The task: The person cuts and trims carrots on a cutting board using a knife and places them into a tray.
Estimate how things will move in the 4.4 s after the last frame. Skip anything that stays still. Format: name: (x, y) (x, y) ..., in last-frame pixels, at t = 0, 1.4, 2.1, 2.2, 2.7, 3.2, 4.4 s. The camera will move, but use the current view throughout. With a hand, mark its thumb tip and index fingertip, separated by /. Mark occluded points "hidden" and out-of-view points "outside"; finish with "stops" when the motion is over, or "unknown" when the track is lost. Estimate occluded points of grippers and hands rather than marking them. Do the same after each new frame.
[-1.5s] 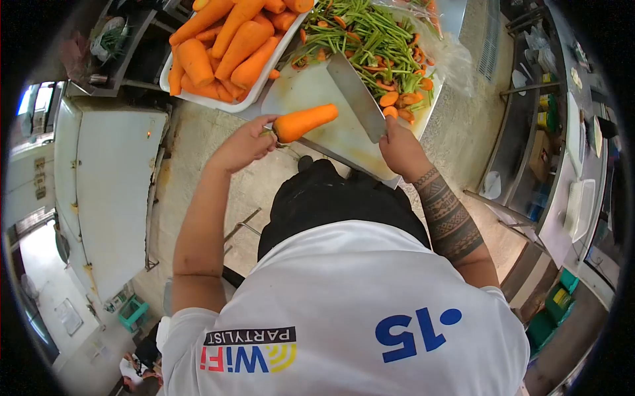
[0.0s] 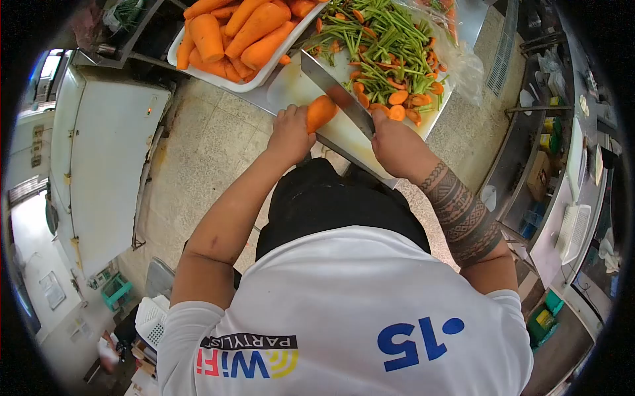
cleaver knife: (337, 93) (351, 95) (347, 94) (348, 97) (347, 96) (347, 94) (345, 88)
orange carrot: (319, 114) outside outside outside outside outside hidden
clear plastic bag: (446, 35) (446, 35) (446, 35) (446, 35) (446, 35) (446, 35) (447, 20)
left hand: (310, 135)/(306, 111) outside outside outside outside outside (437, 9)/(441, 3)

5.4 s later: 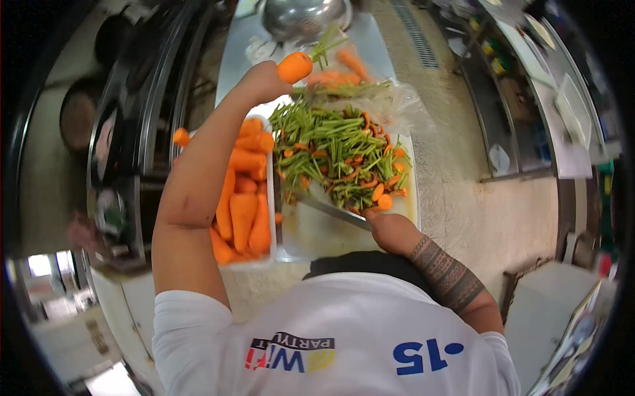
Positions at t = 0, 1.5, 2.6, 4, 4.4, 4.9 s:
cleaver knife: (335, 213) (344, 239) (343, 221) (340, 223) (340, 220) (336, 232)
thick blemished carrot: (294, 68) (335, 249) (318, 244) (322, 248) (320, 241) (320, 247)
left hand: (287, 92)/(276, 82) (341, 263)/(323, 259) (339, 247)/(307, 233) (327, 258)/(310, 258) (314, 252)/(308, 252) (315, 253)/(311, 255)
right hand: (376, 227)/(373, 220) (395, 248)/(389, 239) (379, 235)/(378, 225) (380, 242)/(377, 232) (380, 236)/(376, 230) (377, 240)/(374, 231)

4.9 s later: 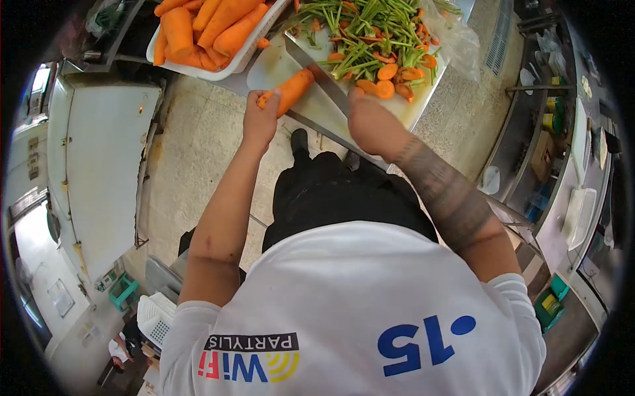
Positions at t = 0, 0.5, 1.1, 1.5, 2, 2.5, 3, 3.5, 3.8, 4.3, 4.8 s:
cleaver knife: (317, 75) (333, 74) (325, 67) (325, 66) (327, 67) (317, 63) (319, 64) (315, 58) stops
thick blemished carrot: (288, 91) (233, 63) (177, 0) (181, 4) (111, 37) (143, 43) hidden hidden hidden hidden hidden
clear plastic bag: (451, 30) (451, 30) (451, 30) (451, 30) (451, 30) (451, 30) (451, 30) (451, 30) outside outside outside
left hand: (278, 91)/(272, 97) (224, 68)/(214, 68) (189, 6)/outside (199, 17)/outside (117, 33)/(105, 29) (148, 42)/(143, 36) outside outside outside outside unknown
right hand: (357, 113)/(359, 103) (365, 116)/(370, 107) (356, 108)/(362, 103) (353, 106)/(359, 98) (354, 108)/(359, 98) (343, 104)/(348, 93) (352, 110)/(355, 103) stops

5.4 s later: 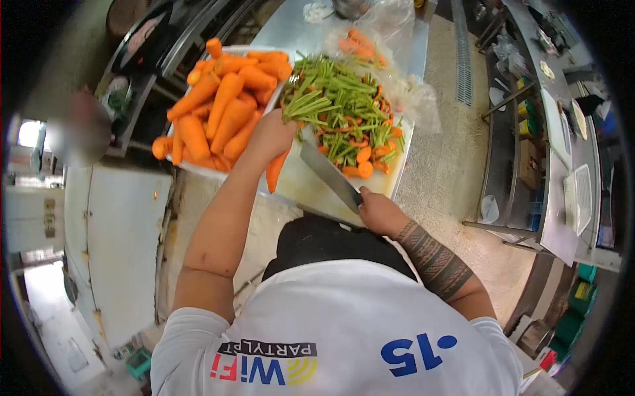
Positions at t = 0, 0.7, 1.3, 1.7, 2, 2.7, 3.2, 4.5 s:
cleaver knife: (331, 176) (325, 181) (311, 182) (289, 176) (316, 170) (309, 179) (315, 172) (310, 164)
orange carrot: (276, 166) (292, 189) (293, 189) (294, 189) (283, 183) (282, 193) (226, 156) (256, 95)
clear plastic bag: (377, 51) (377, 51) (377, 51) (377, 51) (377, 51) (377, 51) (377, 51) (362, 44)
left hand: (296, 121)/(286, 117) (295, 205)/(280, 190) (290, 203)/(280, 191) (295, 205)/(281, 191) (294, 191)/(274, 176) (289, 202)/(271, 196) (228, 172)/(207, 165) (332, 20)/(334, 18)
right hand: (362, 205)/(365, 199) (369, 211)/(371, 203) (361, 203)/(359, 194) (335, 201)/(331, 192) (350, 194)/(352, 187) (343, 206)/(346, 198) (349, 199)/(352, 191) (348, 196)/(349, 190)

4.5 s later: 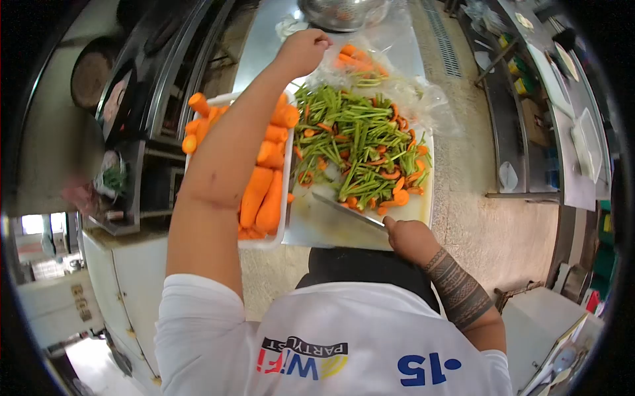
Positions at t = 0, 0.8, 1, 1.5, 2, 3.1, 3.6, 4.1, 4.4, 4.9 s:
cleaver knife: (348, 211) (348, 208) (349, 209) (355, 206) (358, 213) (347, 221) (341, 246) (330, 242) (350, 206) (341, 218)
long tapered carrot: hidden (354, 62) (338, 48) (294, 133) (338, 236) (335, 251) (336, 248) (336, 249) (322, 275) (336, 247)
left hand: (327, 45)/(326, 41) (336, 69)/(336, 64) (333, 57)/(332, 46) (286, 110)/(285, 105) (349, 242)/(328, 231) (347, 253)/(323, 243) (347, 251)/(325, 244) (344, 252)/(325, 245) (338, 267)/(307, 261) (342, 254)/(324, 255)
right hand: (394, 234)/(393, 227) (397, 232)/(396, 226) (396, 231)/(395, 225) (395, 229)/(396, 218) (404, 240)/(403, 230) (391, 242)/(389, 232) (392, 260)/(390, 250) (375, 251)/(370, 243) (390, 223)/(389, 214) (388, 242)/(387, 231)

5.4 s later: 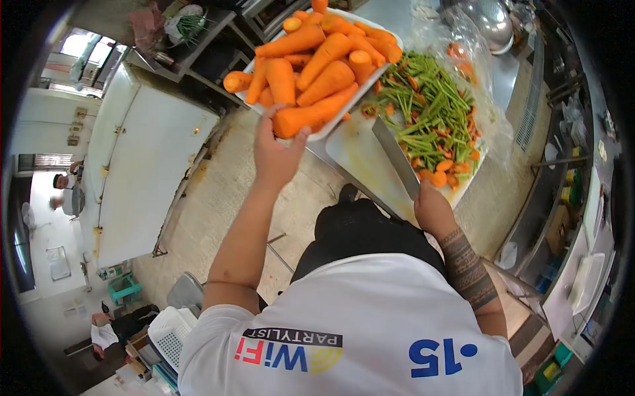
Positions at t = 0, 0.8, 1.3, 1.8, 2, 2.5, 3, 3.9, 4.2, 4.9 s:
cleaver knife: (396, 157) (395, 157) (391, 150) (390, 146) (391, 145) (390, 145) (391, 147) (407, 159) (390, 168) (376, 156)
long tapered carrot: (313, 113) (243, 61) (241, 65) stops
stout orange carrot: hidden hidden hidden (462, 49) (463, 56) (464, 70) (445, 40) (369, 167) stops
clear plastic bag: (468, 69) (468, 69) (468, 69) (468, 69) (471, 83) (472, 84) (471, 67) (491, 111) stops
left hand: (306, 129)/(284, 108) (250, 66)/(238, 56) (241, 38)/(235, 13) (446, 43)/(445, 43) (463, 68)/(463, 67) (458, 70)/(464, 67) (426, 42)/(430, 34) (361, 185)/(355, 161) (357, 186)/(353, 164) (371, 187)/(360, 160)
right hand: (419, 196)/(423, 191) (419, 196)/(424, 188) (416, 190)/(420, 185) (418, 193)/(420, 185) (418, 192)/(420, 187) (416, 194)/(418, 188) (415, 197)/(417, 190) (430, 211)/(434, 206) (421, 215)/(423, 208) (405, 198)/(406, 187)

